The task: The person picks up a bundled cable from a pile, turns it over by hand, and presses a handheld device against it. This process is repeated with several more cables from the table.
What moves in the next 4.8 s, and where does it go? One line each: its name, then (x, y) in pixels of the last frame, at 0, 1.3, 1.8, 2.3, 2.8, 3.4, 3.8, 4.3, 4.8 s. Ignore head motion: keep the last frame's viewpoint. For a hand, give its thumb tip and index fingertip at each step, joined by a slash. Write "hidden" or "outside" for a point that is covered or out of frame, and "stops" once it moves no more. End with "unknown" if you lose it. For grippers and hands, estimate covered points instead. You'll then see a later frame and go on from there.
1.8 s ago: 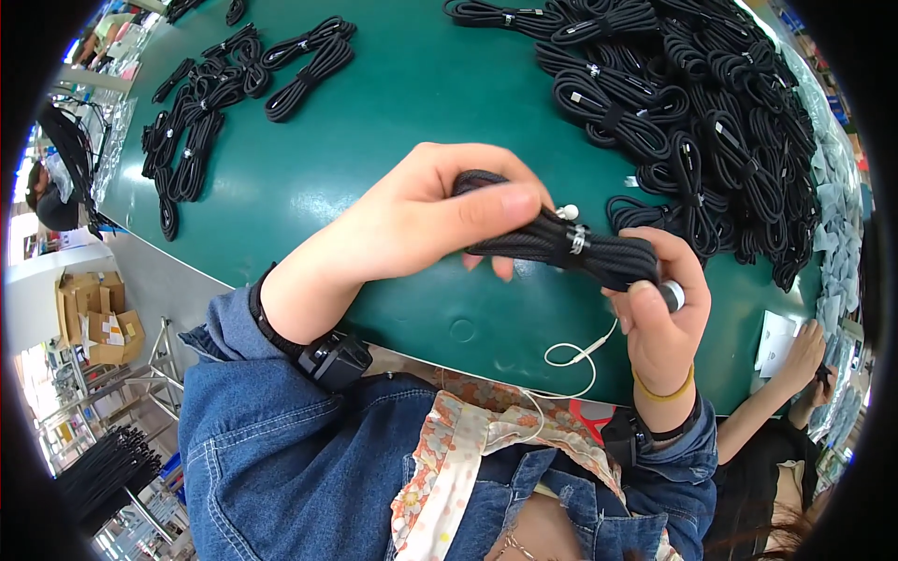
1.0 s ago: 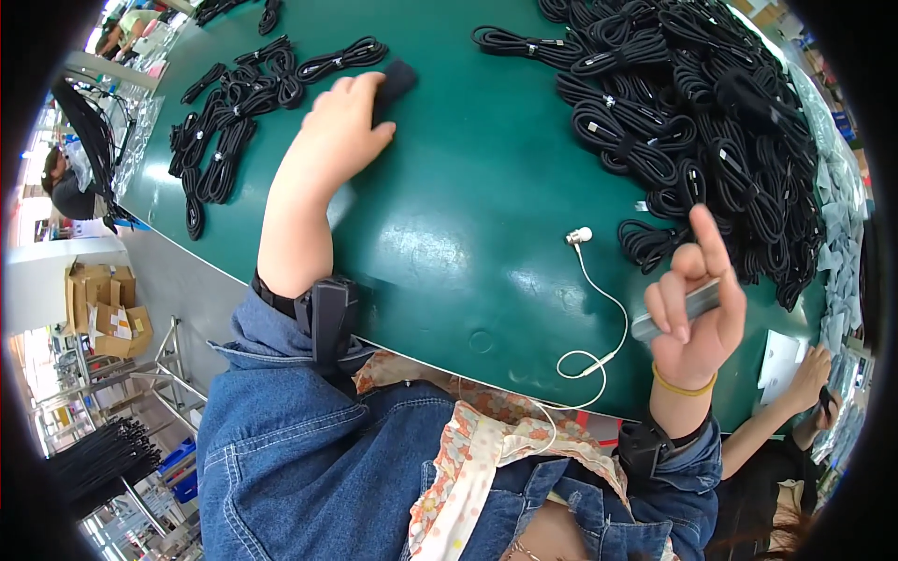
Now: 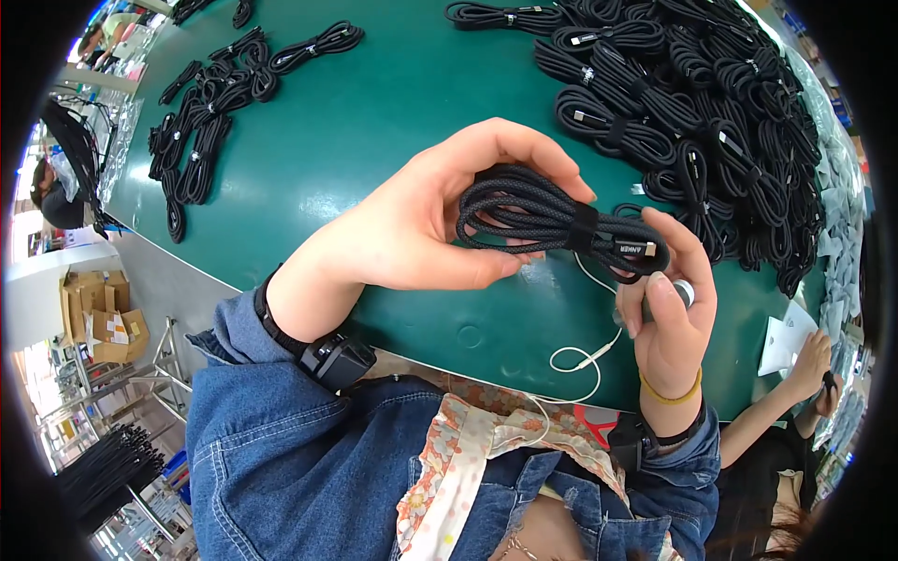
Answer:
coiled black braided cable: (564, 224) (737, 106) (712, 78) stops
coiled black braided cable: (314, 48) (330, 56) (479, 121) (535, 212) (554, 230) (523, 334) hidden hidden hidden
coiled black braided cable: hidden hidden hidden hidden hidden hidden hidden (170, 133) (232, 83)
small gray handheld device: (679, 295) (685, 308) (669, 293) (652, 302) (663, 308) (626, 316) (687, 318) (643, 338) (628, 349)
slim black cable bundle: (174, 208) (174, 208) (174, 208) (174, 208) (174, 208) (174, 208) (174, 208) (174, 208) (240, 180)
coiled black braided cable: (205, 160) (205, 160) (205, 160) (205, 160) (205, 160) (205, 160) (205, 160) (205, 160) (318, 139)
coiled black braided cable: (192, 156) (192, 156) (192, 156) (192, 156) (192, 156) (192, 156) (192, 156) (192, 156) (300, 120)
coiled black braided cable: hidden hidden hidden hidden hidden (209, 108) (209, 108) (209, 108) (353, 63)
coiled black braided cable: (261, 70) (261, 70) (261, 70) (261, 70) (261, 70) (261, 70) (261, 70) (261, 70) (375, 8)
coiled black braided cable: hidden hidden hidden hidden hidden hidden (173, 136) (173, 136) (281, 81)
coiled black braided cable: hidden hidden hidden hidden hidden hidden (217, 79) (217, 79) (313, 14)
slim black cable bundle: (236, 45) (236, 45) (236, 45) (236, 45) (236, 45) (236, 45) (236, 45) (236, 45) outside
left hand: (521, 269)/(563, 169) (330, 81)/(322, 47) (441, 150)/(456, 105) (479, 224)/(518, 169) (512, 246)/(535, 174) (463, 101)/(494, 124) (338, 68)/(341, 67) (167, 132)/(147, 138) (242, 83)/(222, 71)
right hand: (660, 268)/(647, 219) (705, 285)/(723, 211) (634, 274)/(627, 238) (610, 289)/(639, 214) (610, 300)/(644, 222) (593, 334)/(589, 297) (753, 301)/(731, 243) (621, 346)/(613, 313) (597, 355)/(584, 331)

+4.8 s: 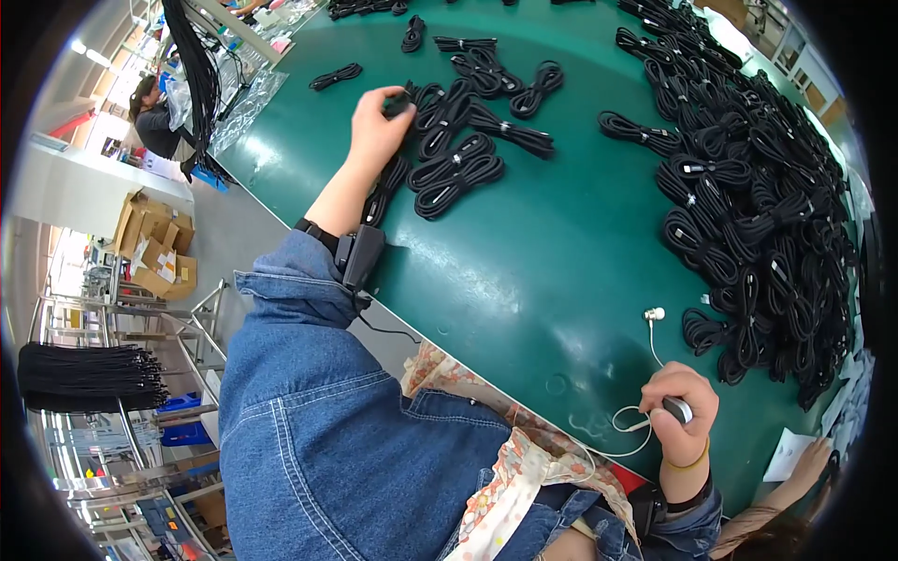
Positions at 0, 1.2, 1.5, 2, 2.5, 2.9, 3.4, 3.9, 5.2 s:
coiled black braided cable: (398, 102) (660, 315) (661, 310) (658, 317) (663, 322) (656, 335) (664, 333) (630, 354) (649, 335)
small gray handheld device: (676, 410) (708, 394) (711, 392) (706, 384) (713, 389) (720, 385) (713, 393) (698, 389) (703, 393)
coiled black braided cable: (462, 184) (487, 198) stops
coiled black braided cable: (452, 161) (484, 171) stops
coiled black braided cable: (509, 130) (573, 150) (573, 150) (573, 150) (573, 150) (573, 150) (573, 150) (573, 150) hidden
coiled black braided cable: (537, 88) (603, 127) (603, 127) (603, 127) (603, 127) hidden hidden hidden hidden
coiled black braided cable: (445, 121) (492, 137) stops
coiled black braided cable: (427, 107) (450, 121) stops
coiled black braided cable: (485, 73) (575, 108) (575, 108) (575, 108) (575, 108) hidden hidden hidden hidden
left hand: (408, 107)/(392, 88) (640, 329)/(661, 254) (644, 324)/(657, 244) (646, 320)/(654, 257) (646, 316)/(655, 271) (640, 339)/(657, 292) (649, 338)/(658, 281) (639, 310)/(661, 247) (625, 350)/(653, 288)
right hand: (653, 411)/(648, 391) (684, 370)/(722, 327) (686, 368)/(723, 328) (673, 375)/(690, 323) (680, 384)/(699, 328) (712, 356)/(688, 341) (738, 373)/(694, 343) (684, 370)/(659, 355) (663, 393)/(691, 334)

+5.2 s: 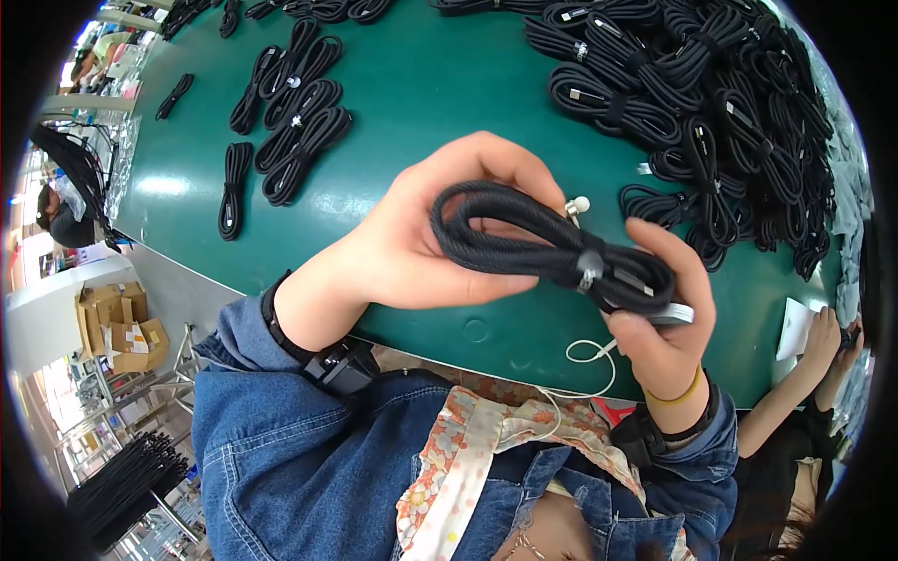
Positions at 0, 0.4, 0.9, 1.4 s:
small gray handheld device: (671, 314) (689, 332) (692, 333) (695, 300)
left hand: (520, 288)/(538, 183) (517, 300)/(551, 177) (525, 300)/(548, 170) (521, 310)/(547, 174)
right hand: (609, 323)/(630, 230) (610, 327)/(656, 250) (617, 334)/(656, 247) (643, 303)/(639, 222)

